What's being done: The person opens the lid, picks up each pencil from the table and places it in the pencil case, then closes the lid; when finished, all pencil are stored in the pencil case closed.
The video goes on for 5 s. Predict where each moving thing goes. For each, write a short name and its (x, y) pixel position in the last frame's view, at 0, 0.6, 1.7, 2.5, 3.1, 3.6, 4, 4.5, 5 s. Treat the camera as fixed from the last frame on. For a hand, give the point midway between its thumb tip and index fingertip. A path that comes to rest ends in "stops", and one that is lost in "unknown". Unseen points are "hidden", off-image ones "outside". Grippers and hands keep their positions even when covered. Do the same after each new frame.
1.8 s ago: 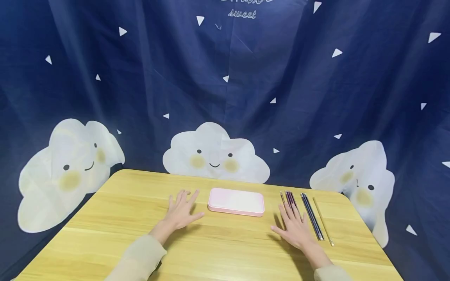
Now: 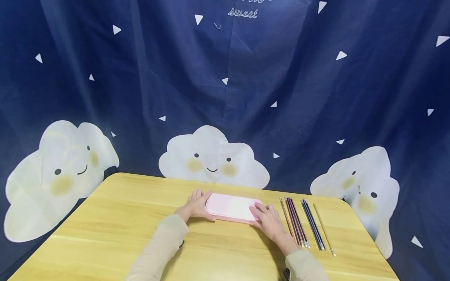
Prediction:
right hand: (249, 216) (234, 216) (235, 214) (236, 213) (239, 211) (237, 209) (237, 209) (252, 195) (257, 192)

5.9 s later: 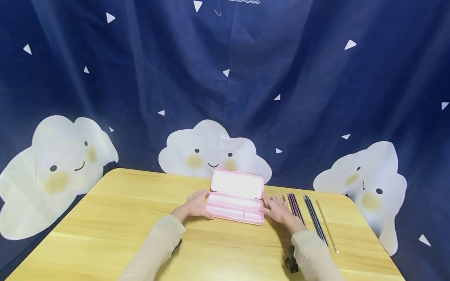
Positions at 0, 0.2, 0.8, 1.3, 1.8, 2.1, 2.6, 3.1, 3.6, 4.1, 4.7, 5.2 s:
yellow pencil: (327, 226) (327, 226) (327, 226) (327, 226) (327, 226) (327, 226) (327, 226) (327, 226) (328, 227) (320, 218) (311, 207) (271, 202)
right hand: (260, 201) (260, 201) (260, 201) (260, 200) (265, 198) (274, 200) (300, 206) (320, 214) (328, 226) unknown

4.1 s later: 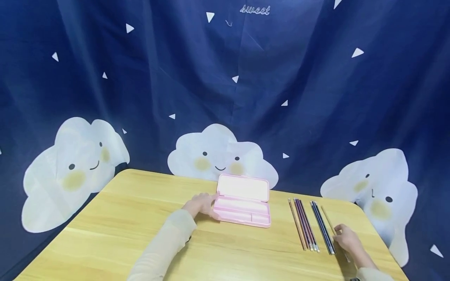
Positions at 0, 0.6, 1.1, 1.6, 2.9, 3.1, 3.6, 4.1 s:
yellow pencil: (327, 224) (318, 213) (278, 206) (251, 204) (239, 207) (240, 210) hidden hidden

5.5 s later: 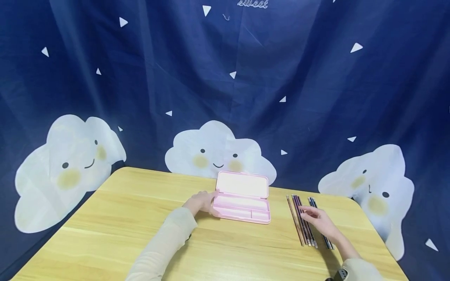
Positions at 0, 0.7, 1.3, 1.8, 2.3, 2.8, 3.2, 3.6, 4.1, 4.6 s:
dark green pencil: (316, 209) (316, 209) (323, 223) (323, 219) (325, 217) (306, 206) (289, 202) (280, 204) (261, 200) (249, 199)
right hand: (300, 212) (322, 217) (324, 222) (326, 223) (328, 220) (312, 211) (295, 208) (283, 207) (266, 204) (254, 204)

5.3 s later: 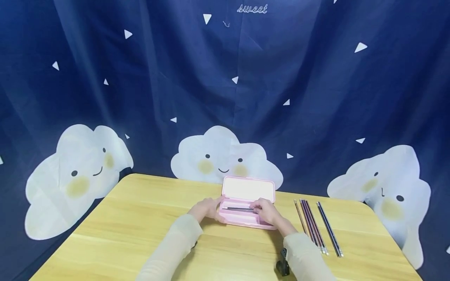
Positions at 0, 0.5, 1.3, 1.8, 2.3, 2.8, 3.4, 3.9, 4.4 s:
right hand: (252, 210) (251, 212) (249, 212) (250, 211) (257, 211) (270, 211) (289, 214) (312, 217) (328, 225)

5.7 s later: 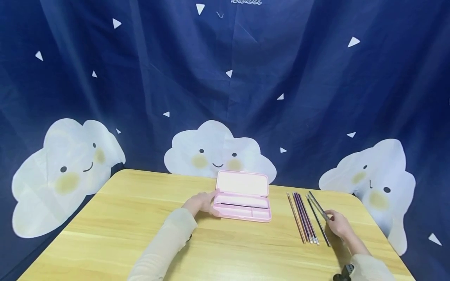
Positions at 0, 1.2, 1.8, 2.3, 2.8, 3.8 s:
dark blue pencil: (321, 212) (273, 198) (254, 198) (244, 197) (239, 201) (238, 203)
right hand: (327, 217) (281, 202) (263, 203) (254, 203) (246, 203) (245, 205)

